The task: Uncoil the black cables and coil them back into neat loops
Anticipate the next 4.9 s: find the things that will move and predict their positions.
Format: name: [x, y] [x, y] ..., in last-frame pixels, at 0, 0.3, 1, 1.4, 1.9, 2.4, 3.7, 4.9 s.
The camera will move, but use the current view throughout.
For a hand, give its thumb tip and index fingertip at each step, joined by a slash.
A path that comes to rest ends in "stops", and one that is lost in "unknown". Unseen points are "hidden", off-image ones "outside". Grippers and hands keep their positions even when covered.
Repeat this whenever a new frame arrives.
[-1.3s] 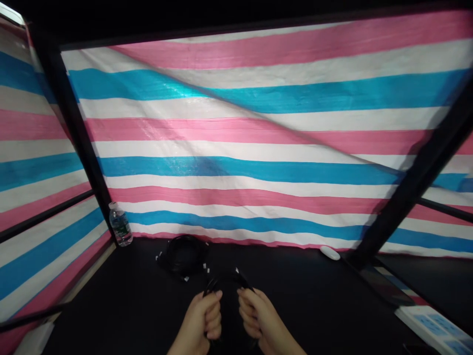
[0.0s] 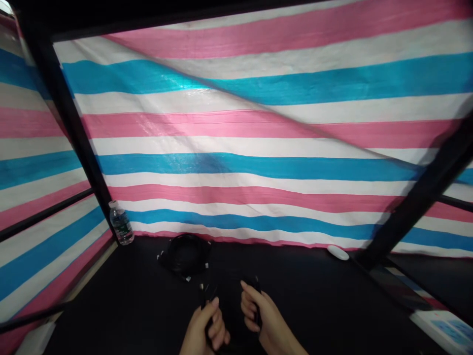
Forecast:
black cable: [230, 311] [215, 293] [188, 249] [188, 243] [183, 242] [185, 244] hidden hidden
bundle of coiled black cables: [186, 255] [186, 255] [186, 255] [186, 255] [186, 255] [186, 255] [187, 259] [203, 251]
right hand: [240, 281]/[250, 304] [239, 288]/[229, 293] [242, 285]/[232, 294] [242, 286]/[232, 295] [241, 285]/[231, 295] [241, 286]/[231, 295] [240, 287]/[231, 297] [250, 285]/[239, 294]

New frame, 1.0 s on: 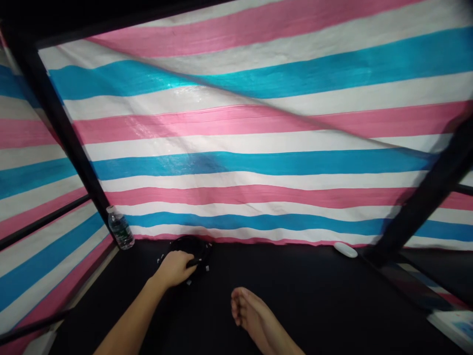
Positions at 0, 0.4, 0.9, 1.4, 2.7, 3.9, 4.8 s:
bundle of coiled black cables: [186, 258] [186, 258] [186, 258] [186, 258] [189, 261] [202, 254] [271, 276]
left hand: [197, 265]/[191, 271] [194, 260]/[189, 266] [196, 277]/[192, 263] [196, 255]/[192, 244] [188, 243]/[186, 237] [196, 239]/[190, 247] [299, 325]/[292, 299]
right hand: [243, 288]/[233, 297] [243, 289]/[233, 299] [242, 289]/[232, 298] [241, 289]/[232, 299] [241, 291]/[232, 301] [251, 289]/[240, 298] [288, 273]/[289, 281]

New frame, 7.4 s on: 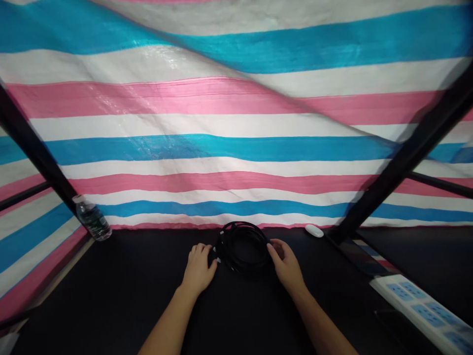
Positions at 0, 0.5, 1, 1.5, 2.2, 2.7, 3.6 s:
black cable: hidden [253, 245] [257, 241] [279, 241] [377, 230] [217, 295] [217, 314]
left hand: [214, 260]/[215, 250] [221, 264]/[225, 257] [220, 264]/[224, 257] [220, 265]/[223, 256] [218, 259]/[221, 251] [220, 292]/[223, 272] [210, 319]/[192, 341]
right hand: [269, 245]/[271, 242] [268, 244]/[271, 239] [276, 241]/[278, 234] [305, 241]/[308, 234] [413, 219]/[400, 220] [247, 270]/[240, 259] [230, 305]/[233, 329]

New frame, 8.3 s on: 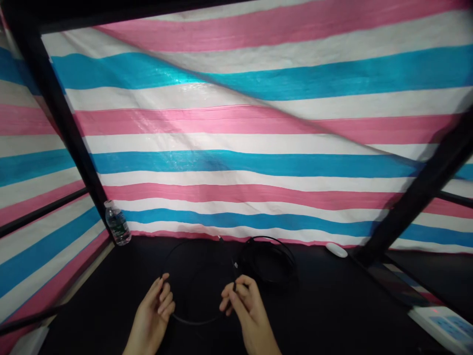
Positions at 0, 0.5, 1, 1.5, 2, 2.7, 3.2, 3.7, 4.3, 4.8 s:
black cable: [201, 281] [217, 279] [210, 279] [235, 257] [235, 252] [218, 265] [219, 277] [224, 270] [235, 261] [222, 275]
left hand: [166, 280]/[167, 276] [203, 256]/[207, 249] [195, 254]/[210, 260] [233, 326]/[234, 317] [193, 264]/[187, 266] [208, 265]/[204, 240] [209, 276]/[219, 262] [213, 257]/[216, 271] [201, 256]/[191, 256] [204, 255]/[208, 260]
right hand: [232, 288]/[232, 283] [237, 275]/[225, 266] [219, 258]/[207, 256] [250, 236]/[248, 236] [266, 245]/[264, 249] [237, 272]/[223, 262] [228, 264]/[219, 260] [236, 259]/[231, 256] [254, 246]/[253, 260] [231, 262]/[228, 264]

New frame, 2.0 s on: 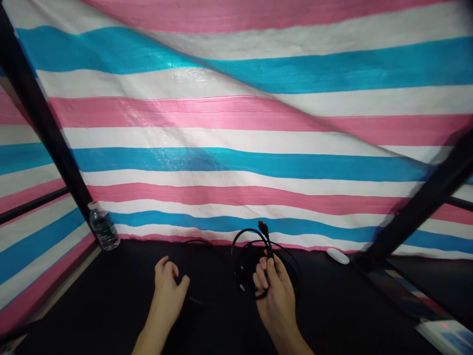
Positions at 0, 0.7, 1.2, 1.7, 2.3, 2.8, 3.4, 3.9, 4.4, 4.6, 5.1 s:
black cable: [233, 262] [214, 278] [215, 294] [220, 283] [234, 272] [218, 288] [219, 300] [216, 290] [184, 262] [193, 268] [222, 295]
left hand: [186, 274]/[180, 277] [203, 280]/[199, 249] [204, 295]/[215, 274] [208, 270]/[212, 285] [195, 266]/[185, 264] [199, 266]/[203, 270] [213, 284]/[197, 301] [204, 268]/[196, 283] [163, 256]/[155, 280] [171, 260]/[162, 284] [210, 277]/[194, 297]
right hand: [268, 256]/[265, 259] [236, 287]/[220, 276] [225, 277]/[216, 272] [234, 271]/[228, 265] [254, 257]/[253, 271] [229, 274]/[225, 275] [232, 280]/[229, 276] [235, 270]/[231, 286] [240, 274]/[240, 271] [229, 277]/[215, 280] [230, 275]/[230, 276]

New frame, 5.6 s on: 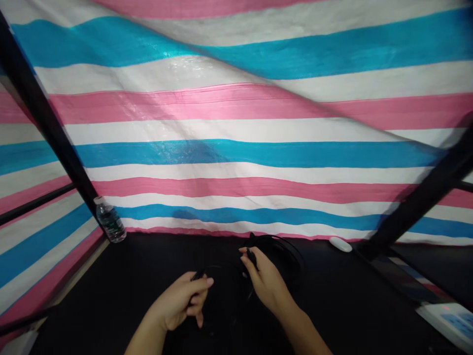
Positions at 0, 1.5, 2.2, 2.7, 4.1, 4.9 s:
black cable: [224, 286] [235, 261] [222, 289] [220, 298] hidden [182, 256]
left hand: [216, 278]/[201, 289] [217, 263]/[222, 271] [212, 264]/[215, 282] [218, 276]/[210, 289] unknown
right hand: [245, 256]/[240, 253] [258, 249]/[257, 257] [231, 268]/[227, 259] [222, 272]/[221, 263] [237, 262]/[236, 258] [237, 263]/[235, 258]

